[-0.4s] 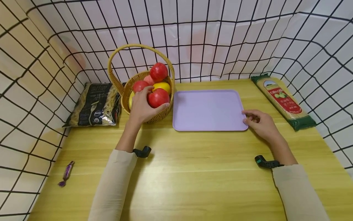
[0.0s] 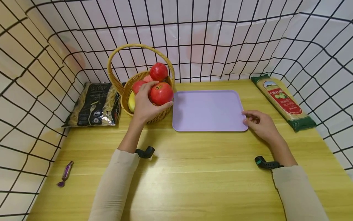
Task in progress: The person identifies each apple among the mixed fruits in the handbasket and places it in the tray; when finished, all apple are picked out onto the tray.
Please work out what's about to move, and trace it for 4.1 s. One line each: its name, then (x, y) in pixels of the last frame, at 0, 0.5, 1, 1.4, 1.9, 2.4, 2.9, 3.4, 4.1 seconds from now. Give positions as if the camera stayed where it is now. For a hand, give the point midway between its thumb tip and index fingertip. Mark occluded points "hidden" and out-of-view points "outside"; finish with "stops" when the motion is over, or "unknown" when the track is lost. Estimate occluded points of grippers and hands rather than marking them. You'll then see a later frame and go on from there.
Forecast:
red apple: (161, 94) (188, 98) (192, 95) stops
left hand: (169, 92) (193, 97) (197, 94) (196, 93) (195, 94) (194, 101) (170, 104) (159, 105) (153, 105)

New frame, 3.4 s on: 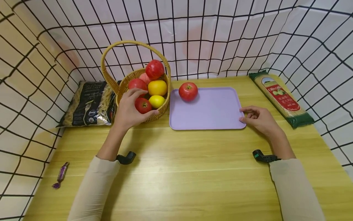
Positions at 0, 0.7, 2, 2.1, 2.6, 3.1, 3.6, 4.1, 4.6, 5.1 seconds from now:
red apple: (142, 106) (141, 105) (142, 104) (142, 104) (148, 100) (172, 98) (202, 94) (215, 88) stops
left hand: (155, 103) (149, 103) (151, 103) (151, 102) (156, 96) (180, 95) (209, 88) (219, 82) (218, 84) (218, 84)

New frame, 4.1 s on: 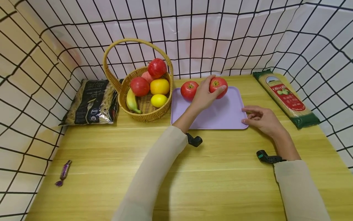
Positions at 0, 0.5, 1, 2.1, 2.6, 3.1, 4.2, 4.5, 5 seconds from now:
left hand: (222, 81) (221, 83) (221, 84) (156, 85) (148, 84) (144, 85) (149, 83) (148, 85) (145, 84)

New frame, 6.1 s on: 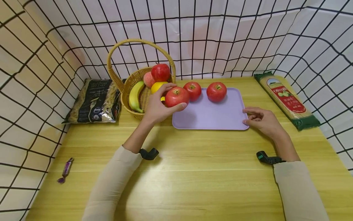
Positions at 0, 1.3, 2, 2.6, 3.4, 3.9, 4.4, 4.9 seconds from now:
red apple: (177, 98) (192, 110) stops
left hand: (183, 95) (198, 108) (178, 93) (164, 73) (163, 68) stops

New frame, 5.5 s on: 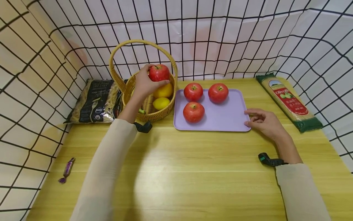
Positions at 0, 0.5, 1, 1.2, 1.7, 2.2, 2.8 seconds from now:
dark red apple: (159, 74) (159, 80) (187, 95) (200, 100) (222, 105) (223, 109) (222, 110)
left hand: (164, 73) (165, 78) (193, 94) (206, 98) (225, 102) (226, 107) (225, 108)

